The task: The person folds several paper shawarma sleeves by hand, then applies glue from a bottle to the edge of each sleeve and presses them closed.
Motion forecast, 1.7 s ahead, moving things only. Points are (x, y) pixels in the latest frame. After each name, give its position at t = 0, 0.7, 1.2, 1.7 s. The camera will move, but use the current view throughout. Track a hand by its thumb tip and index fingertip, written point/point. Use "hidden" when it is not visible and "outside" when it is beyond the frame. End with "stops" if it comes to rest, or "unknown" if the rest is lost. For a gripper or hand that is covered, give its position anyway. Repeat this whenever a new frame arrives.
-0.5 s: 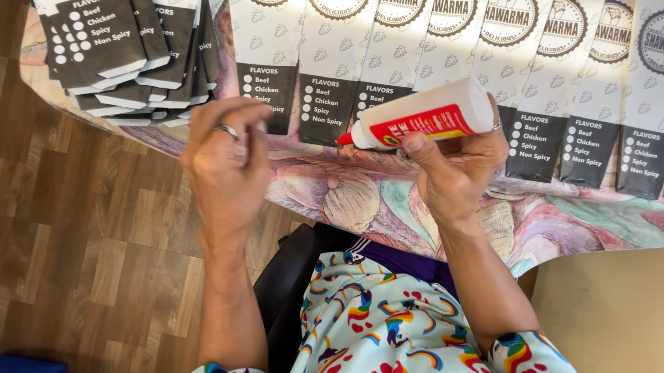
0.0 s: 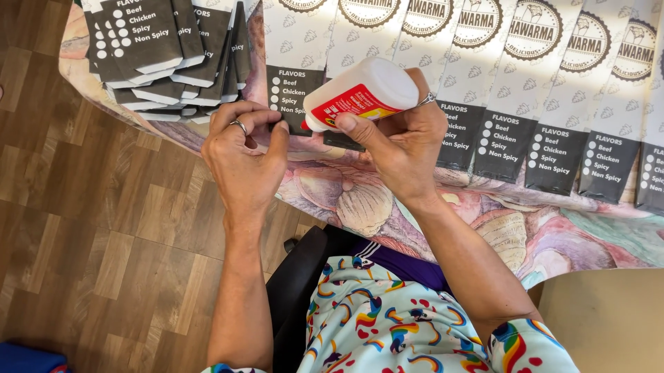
white glue bottle with red label: (360, 95) (366, 96) (338, 99) (352, 103)
left hand: (278, 124)/(281, 118) (281, 139)/(282, 117) (279, 127)/(288, 118) (269, 127)/(285, 116)
right hand: (342, 116)/(365, 91) (363, 116)/(381, 79) (337, 117)/(358, 83) (324, 116)/(335, 89)

